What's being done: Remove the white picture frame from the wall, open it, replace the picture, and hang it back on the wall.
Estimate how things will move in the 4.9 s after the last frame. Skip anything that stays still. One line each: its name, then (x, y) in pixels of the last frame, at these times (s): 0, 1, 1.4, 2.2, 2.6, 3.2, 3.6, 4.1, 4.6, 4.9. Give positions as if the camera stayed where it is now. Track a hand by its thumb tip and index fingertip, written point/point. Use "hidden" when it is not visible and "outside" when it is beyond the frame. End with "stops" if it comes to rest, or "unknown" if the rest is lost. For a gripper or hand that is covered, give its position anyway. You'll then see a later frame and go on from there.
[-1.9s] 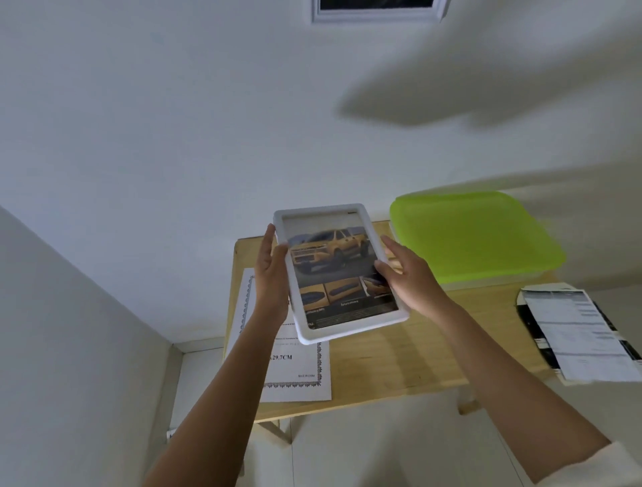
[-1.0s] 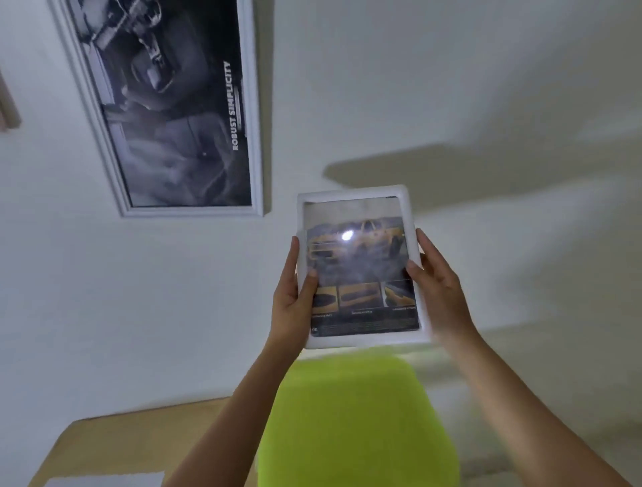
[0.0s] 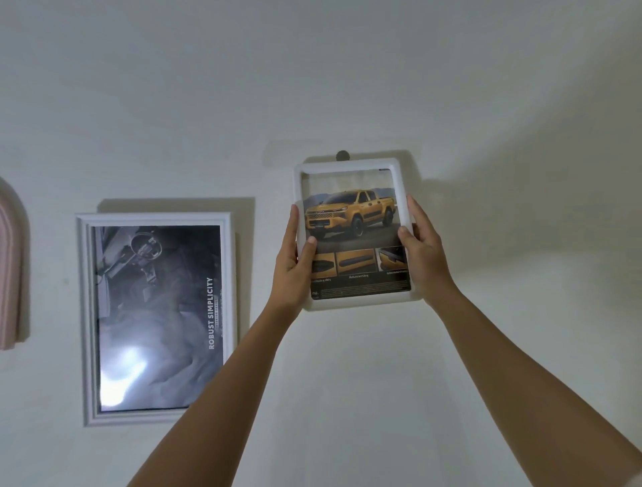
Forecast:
left hand: (312, 237)/(292, 203) (329, 242)/(310, 205) (324, 250)/(308, 215) (323, 264)/(306, 229) (321, 265)/(303, 231) (314, 266)/(295, 232) (309, 269)/(293, 239) (307, 270)/(290, 241) (197, 267)/(191, 240) (92, 341)/(61, 310)
right hand: (404, 225)/(410, 195) (411, 238)/(421, 207) (412, 244)/(421, 215) (412, 244)/(421, 214) (412, 241)/(420, 210) (403, 243)/(411, 212) (404, 246)/(413, 221) (407, 248)/(413, 224) (304, 262)/(306, 231) (220, 346)/(239, 310)

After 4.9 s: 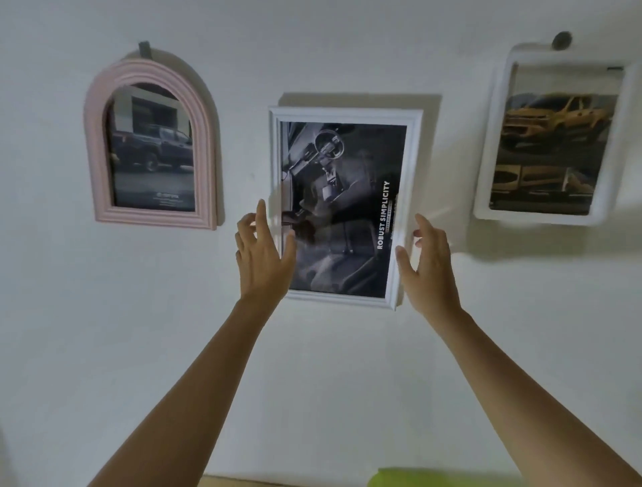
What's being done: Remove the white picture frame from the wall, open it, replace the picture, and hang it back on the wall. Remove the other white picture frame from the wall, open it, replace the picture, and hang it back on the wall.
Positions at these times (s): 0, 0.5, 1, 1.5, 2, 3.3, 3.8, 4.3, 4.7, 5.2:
large white picture frame: (342, 208) (341, 197) (298, 403) outside outside outside outside outside outside outside
double-sided car picture sheet: (342, 208) (341, 197) (298, 403) hidden hidden hidden hidden hidden hidden hidden
left hand: (292, 228)/(261, 200) (276, 221)/(261, 195) (236, 401)/(232, 372) outside outside outside outside outside outside outside
right hand: (397, 245)/(415, 215) (400, 237)/(414, 207) (361, 419)/(379, 386) outside outside outside outside outside outside outside

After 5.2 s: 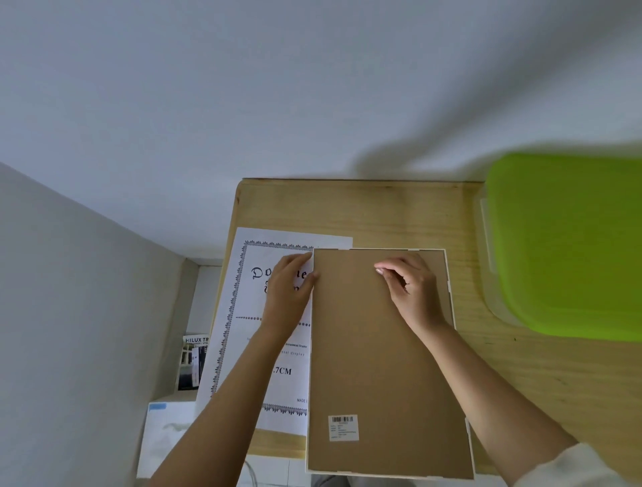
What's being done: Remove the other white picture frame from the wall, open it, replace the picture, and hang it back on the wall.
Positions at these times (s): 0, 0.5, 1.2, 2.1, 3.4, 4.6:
brown backing board: (385, 353) (392, 346) (395, 346) (399, 346) (383, 342) (578, 475)
left hand: (316, 271)/(311, 252) (318, 273)/(320, 261) (315, 342)/(320, 319) (343, 333)/(329, 299) (326, 332)/(315, 296) (538, 470)/(503, 406)
right hand: (387, 266)/(380, 265) (396, 258)/(389, 257) (396, 263)/(389, 260) (401, 262)/(395, 256) (464, 315)/(463, 297) outside

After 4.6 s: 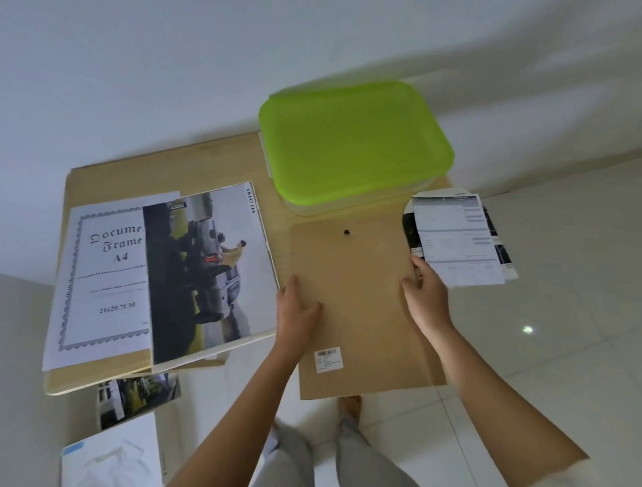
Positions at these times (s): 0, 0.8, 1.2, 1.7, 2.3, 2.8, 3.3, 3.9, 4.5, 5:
double-sided car picture sheet: (211, 272) (211, 272) (211, 272) (211, 272) (211, 272) (211, 272) (204, 269) (199, 268) (187, 268) (184, 257)
brown backing board: (361, 301) (348, 291) (349, 288) (355, 285) stops
left hand: (317, 300)/(293, 271) (345, 293)/(322, 264) (336, 289)/(319, 260) (198, 327)/(170, 305) (183, 329)/(157, 303) (182, 330)/(159, 306) (180, 330)/(157, 304) (179, 330)/(156, 304) (180, 329)/(158, 305) (176, 319)/(152, 296)
right hand: (404, 274)/(412, 253) (363, 281)/(362, 252) (359, 279)/(362, 250) (231, 318)/(252, 276) (216, 302)/(253, 266) (226, 303)/(258, 270) (237, 278)/(265, 256) (255, 268)/(262, 263) (254, 279)/(259, 260) (255, 275)/(256, 243)

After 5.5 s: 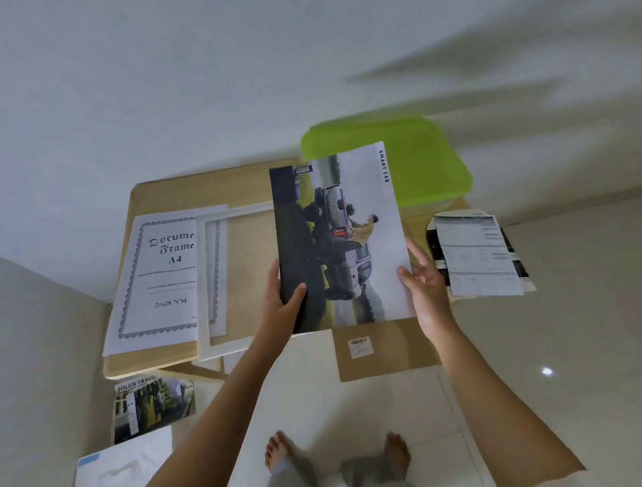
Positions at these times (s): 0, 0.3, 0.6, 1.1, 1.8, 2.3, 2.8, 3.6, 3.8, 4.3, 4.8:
double-sided car picture sheet: (341, 239) (443, 284) (473, 282) (469, 278) (469, 262) stops
Document Frame A4 paper: (172, 277) (172, 277) (172, 277) (172, 277) (172, 277) (172, 277) (167, 280) (165, 286) (160, 287) (134, 298) (123, 290)
left hand: (304, 283)/(285, 258) (420, 317)/(400, 290) (464, 318)/(442, 287) (462, 309)/(442, 288) (277, 279)/(255, 259) (134, 318)/(99, 303) (129, 329)/(100, 315) (102, 322)/(100, 307) (95, 327)/(92, 312) (67, 346)/(64, 332) (74, 317)/(70, 299)
right hand: (399, 272)/(406, 242) (511, 306)/(511, 281) (551, 298)/(547, 276) (551, 296)/(544, 278) (352, 260)/(368, 234) (189, 297)/(197, 264) (198, 297)/(201, 270) (204, 293)/(206, 267) (203, 294)/(205, 268) (199, 294)/(202, 268) (136, 264)/(139, 234)

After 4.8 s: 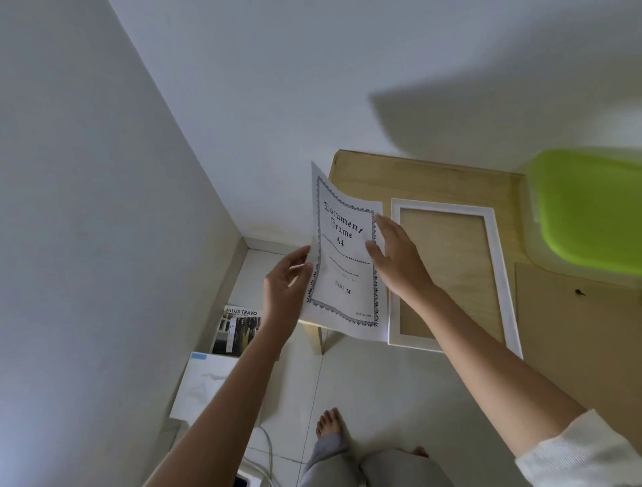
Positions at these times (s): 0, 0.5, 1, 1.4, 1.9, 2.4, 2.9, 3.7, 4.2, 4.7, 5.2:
large white picture frame: (449, 273) (449, 273) (449, 273) (449, 273) (450, 272) (432, 269) (406, 269) (400, 270) stops
brown backing board: (587, 356) (587, 356) (587, 356) (587, 356) (587, 356) (587, 356) (587, 356) (586, 362) (567, 363) (569, 381) (473, 338)
Document Frame A4 paper: (344, 257) (372, 254) (431, 258) (444, 278) (443, 277) (428, 273) (403, 272) (391, 267) stops
left hand: (310, 267)/(310, 249) (367, 271)/(369, 252) (420, 260)/(423, 248) (439, 288)/(417, 277) (424, 287)/(399, 263) (405, 283)/(381, 250) (378, 283)/(355, 250) (553, 351)/(528, 319) (529, 345)/(508, 313) (537, 332)/(510, 302) (434, 291)/(421, 268)
right hand: (370, 240)/(376, 212) (367, 208)/(364, 182) (468, 223)/(462, 196) (498, 262)/(495, 241) (484, 265)/(492, 243) (464, 266)/(474, 244) (437, 270)/(449, 247) (585, 352)/(602, 322) (596, 355)/(619, 331) (634, 365)/outside (531, 308)/(542, 289)

